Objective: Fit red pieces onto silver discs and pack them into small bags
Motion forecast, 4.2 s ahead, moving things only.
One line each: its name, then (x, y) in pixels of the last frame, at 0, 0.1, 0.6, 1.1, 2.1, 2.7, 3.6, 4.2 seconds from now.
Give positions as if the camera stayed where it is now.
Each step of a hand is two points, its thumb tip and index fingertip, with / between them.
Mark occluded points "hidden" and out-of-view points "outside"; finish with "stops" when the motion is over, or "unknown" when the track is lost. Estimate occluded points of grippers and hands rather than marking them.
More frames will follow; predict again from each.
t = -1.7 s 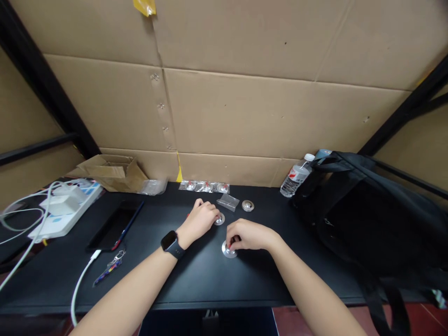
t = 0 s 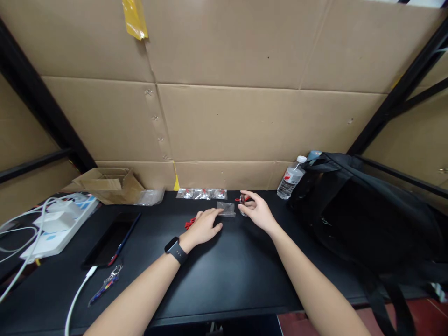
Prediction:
silver disc with red piece: (242, 199) (238, 203) (236, 212) (240, 222) (228, 222) (225, 215) hidden hidden
silver disc with red piece: (244, 199) (240, 203) (238, 212) (243, 222) (230, 222) (226, 215) hidden hidden
small clear plastic bag: (225, 209) (226, 211) (224, 218) stops
left hand: (221, 223)/(225, 210) (222, 226)/(226, 215) (223, 237)/(228, 226) (223, 237)/(231, 231) (224, 241)/(233, 232) (222, 240)/(231, 236) (216, 219)/(216, 218) (216, 216)/(215, 205)
right hand: (239, 206)/(240, 193) (235, 211)/(235, 198) (232, 221)/(231, 208) (240, 231)/(237, 223) (234, 225)/(230, 223) (227, 217)/(230, 214) (234, 217)/(234, 218) (231, 217)/(233, 207)

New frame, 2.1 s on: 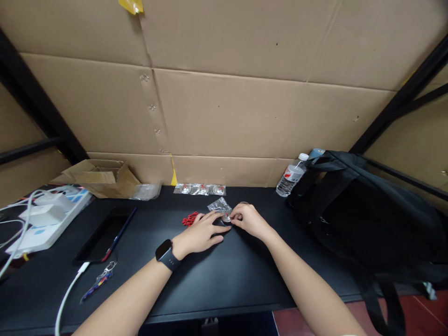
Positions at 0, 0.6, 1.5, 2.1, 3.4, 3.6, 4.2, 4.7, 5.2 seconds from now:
small clear plastic bag: (221, 209) (222, 213) (224, 210) (223, 212) (234, 198) (240, 190) (233, 191) stops
silver disc: hidden hidden hidden hidden hidden hidden (243, 207) (244, 207) (224, 202)
left hand: (222, 237)/(232, 229) (221, 236)/(229, 233) (214, 215)/(215, 215) (215, 213)/(214, 202) (208, 208)/(210, 210) (194, 202)/(197, 204) (198, 214)/(199, 214) (203, 207)/(204, 207) (211, 207)/(212, 207)
right hand: (232, 222)/(229, 220) (226, 213)/(229, 210) (233, 214)/(233, 214) (230, 213)/(232, 203) (238, 198)/(239, 199) (244, 190)/(247, 189) (240, 210)/(239, 198) (243, 209)/(241, 203) (225, 211)/(226, 197)

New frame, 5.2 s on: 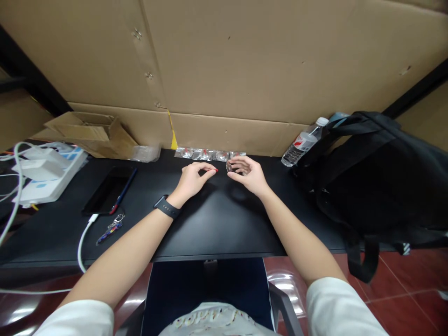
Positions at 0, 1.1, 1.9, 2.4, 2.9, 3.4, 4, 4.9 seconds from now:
silver disc: (230, 166) (221, 172) (222, 175) (217, 183) (223, 188) stops
small red piece: (216, 170) (217, 174) (220, 176) (220, 182) (224, 187) stops
small clear plastic bag: hidden hidden hidden hidden (152, 151) (132, 146) (229, 170) (228, 169)
left hand: (215, 171)/(215, 171) (216, 174)/(218, 174) (219, 174)/(219, 176) (221, 188)/(221, 180) (159, 155)/(152, 145) (141, 147)/(135, 137) (218, 182)/(225, 175) (197, 174)/(196, 178)
right hand: (229, 175)/(232, 162) (220, 181)/(223, 176) (224, 179)/(222, 180) (224, 181)/(224, 184) (227, 182)/(225, 178) (237, 174)/(235, 168) (248, 180)/(246, 173) (249, 177)/(247, 170)

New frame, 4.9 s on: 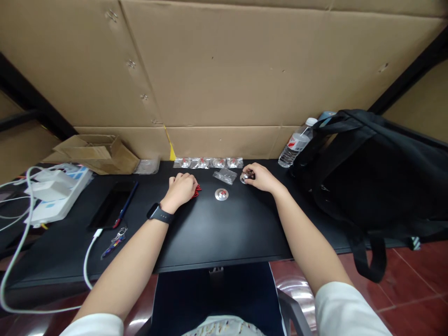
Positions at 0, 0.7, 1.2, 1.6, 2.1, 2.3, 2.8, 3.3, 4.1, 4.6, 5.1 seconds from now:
silver disc: (221, 194) (221, 194) (221, 194) (221, 194) (221, 194) (221, 194) (221, 194) (221, 194) (220, 194) (221, 179) (221, 180)
small red piece: (222, 193) (222, 193) (222, 193) (222, 193) (222, 193) (222, 193) (222, 193) (223, 192) (222, 192) (223, 179) (225, 177)
silver disc: (245, 176) (219, 175) (218, 176) (215, 178) (216, 179) (218, 179) (213, 184) (210, 185) (214, 181) (217, 179) (218, 180)
left hand: (196, 183)/(195, 187) (214, 178)/(215, 180) (215, 181)/(216, 180) (213, 179)/(215, 180) (213, 179)/(213, 180) (215, 180)/(215, 181) (219, 189)/(220, 181) (212, 183)/(214, 183) (210, 182)/(211, 184) (214, 181)/(214, 181) (215, 180)/(215, 179)
right hand: (246, 181)/(244, 174) (219, 186)/(220, 172) (217, 187)/(220, 174) (215, 190)/(220, 178) (220, 183)/(219, 182) (220, 182)/(219, 182) (220, 185)/(221, 186) (224, 194)/(222, 190) (224, 194)/(222, 194) (224, 179)/(223, 180) (222, 179)/(218, 171)

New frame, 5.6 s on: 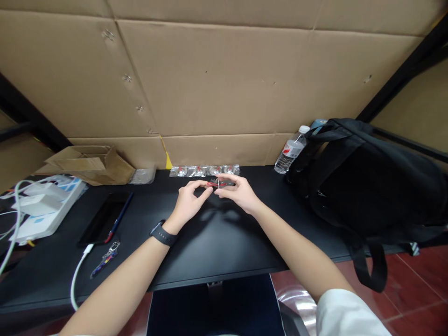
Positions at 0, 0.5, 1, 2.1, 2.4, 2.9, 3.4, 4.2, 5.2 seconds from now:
silver disc: (220, 183) (228, 178) (228, 181) (230, 193) (228, 193) (221, 194) (216, 191) (218, 189) hidden
small clear plastic bag: (220, 184) (220, 184) (218, 190) (213, 190) (213, 191) (212, 191) (213, 193) (216, 196) (218, 188)
silver disc: (217, 183) (226, 178) (226, 181) (228, 193) (226, 193) (219, 195) (214, 192) (217, 190) hidden
small red piece: (213, 185) (224, 180) hidden hidden hidden hidden hidden hidden hidden
left hand: (210, 189)/(211, 186) (208, 193)/(209, 176) (215, 199)/(217, 201) (216, 211)/(223, 205) (216, 212)/(223, 206) (216, 215)/(224, 208) (211, 212)/(219, 206) (210, 216)/(219, 211) (209, 191)/(208, 192)
right hand: (218, 191)/(217, 175) (225, 182)/(224, 173) (226, 182)/(222, 177) (226, 202)/(225, 192) (226, 203)/(223, 193) (223, 199)/(221, 187) (218, 194)/(220, 185) (217, 193)/(220, 186) (229, 190)/(229, 191)

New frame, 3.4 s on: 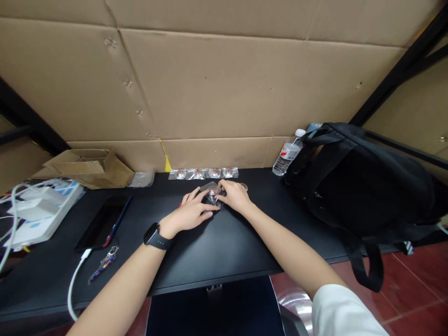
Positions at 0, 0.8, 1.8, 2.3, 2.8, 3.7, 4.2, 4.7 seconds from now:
small clear plastic bag: (213, 195) (215, 198) (217, 190) (220, 193) (220, 195) (183, 180) stops
left hand: (210, 214)/(218, 209) (209, 218)/(219, 214) (209, 193)/(208, 194) (212, 194)/(214, 193) (215, 203)/(218, 194) (179, 184)/(177, 180) (193, 195)/(192, 198) (194, 197)/(193, 200)
right hand: (217, 197)/(219, 188) (217, 196)/(220, 188) (228, 192)/(228, 193) (232, 194)/(225, 193) (229, 201)/(221, 194) (226, 194)/(222, 189) (240, 194)/(235, 184) (240, 193)/(236, 187)

